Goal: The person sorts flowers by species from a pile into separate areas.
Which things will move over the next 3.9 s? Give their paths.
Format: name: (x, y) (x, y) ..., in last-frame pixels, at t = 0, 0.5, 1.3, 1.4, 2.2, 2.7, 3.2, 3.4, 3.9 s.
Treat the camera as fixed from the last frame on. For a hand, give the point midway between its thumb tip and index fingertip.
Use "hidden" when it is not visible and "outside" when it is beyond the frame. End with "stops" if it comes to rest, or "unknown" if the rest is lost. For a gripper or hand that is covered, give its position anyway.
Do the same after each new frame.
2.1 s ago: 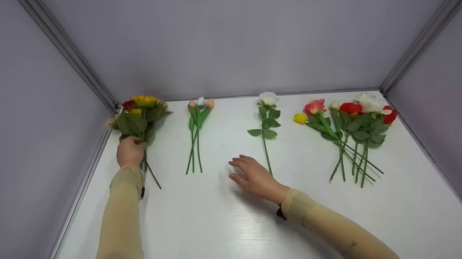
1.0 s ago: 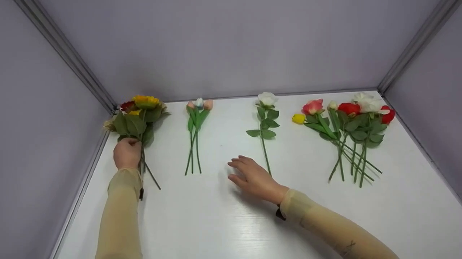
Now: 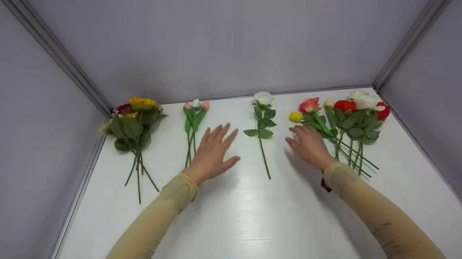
white tulip: (336, 134) (336, 134) (335, 133) (335, 133) (298, 121) (265, 130) (254, 136) stops
left hand: (238, 142) (294, 184) (310, 189) (310, 188) (285, 164) (266, 169) (257, 171) (255, 169) (253, 161)
right hand: (288, 133) (336, 131) (336, 139) (336, 138) (296, 130) (266, 140) (256, 141) (254, 141) (257, 138)

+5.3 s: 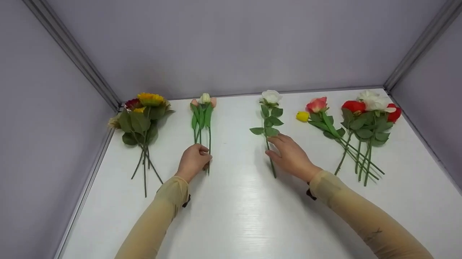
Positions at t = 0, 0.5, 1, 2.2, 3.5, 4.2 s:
yellow tulip: (336, 135) (336, 135) (336, 135) (337, 137) (285, 119) (250, 135)
left hand: (211, 153) (213, 153) (255, 149) (328, 189) (277, 160) (250, 162)
right hand: (267, 145) (274, 145) (321, 133) (343, 140) (282, 128) (250, 140)

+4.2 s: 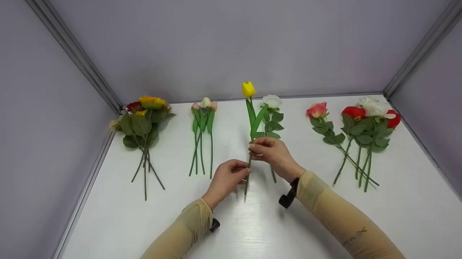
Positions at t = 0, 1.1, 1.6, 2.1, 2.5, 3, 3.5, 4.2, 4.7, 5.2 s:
yellow tulip: (251, 140) (198, 134) stops
large white rose: (372, 137) (372, 137) (372, 137) (372, 137) (372, 137) (372, 137) (372, 137) (372, 137) (380, 133) (347, 132)
left hand: (251, 167) (203, 152) (201, 150) (201, 150) (215, 141) (272, 161) (316, 193) (333, 204) (329, 202) (326, 198)
right hand: (250, 144) (230, 148) (222, 153) (229, 154) (254, 143) (318, 128) (371, 142) (367, 150) (374, 144) unknown

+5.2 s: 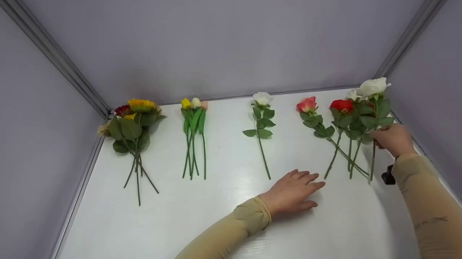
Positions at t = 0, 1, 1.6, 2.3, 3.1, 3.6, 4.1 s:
large white rose: (337, 126) (270, 127) (255, 134) (251, 130) (253, 134) stops
left hand: (319, 191) (265, 169) (258, 173) (257, 158) (256, 157) (260, 151) (303, 173)

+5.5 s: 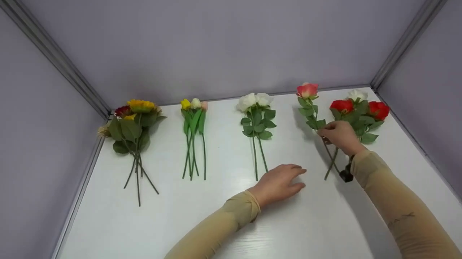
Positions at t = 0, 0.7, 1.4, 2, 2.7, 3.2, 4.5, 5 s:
pink rose: (319, 131) (265, 130) (255, 135) (256, 131) (259, 133) stops
red rose: (340, 119) (340, 119) (340, 119) (340, 119) (340, 119) (340, 119) (334, 135) (300, 121)
left hand: (304, 176) (267, 163) (258, 168) (256, 166) (254, 169) (265, 169) (307, 188) (285, 163)
right hand: (317, 131) (265, 131) (255, 138) (257, 135) (258, 137) (277, 132) (336, 137) (298, 121)

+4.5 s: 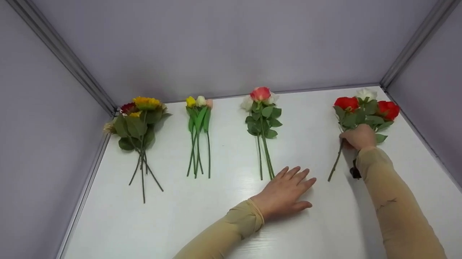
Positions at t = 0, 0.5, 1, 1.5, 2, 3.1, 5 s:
red rose: (343, 137) (306, 124) (276, 129) (272, 126) (279, 125) (284, 133) (285, 134)
left hand: (312, 188) (291, 163) (274, 165) (268, 162) (271, 162) unknown
right hand: (343, 137) (304, 120) (275, 123) (272, 127) (277, 126) (283, 133) unknown

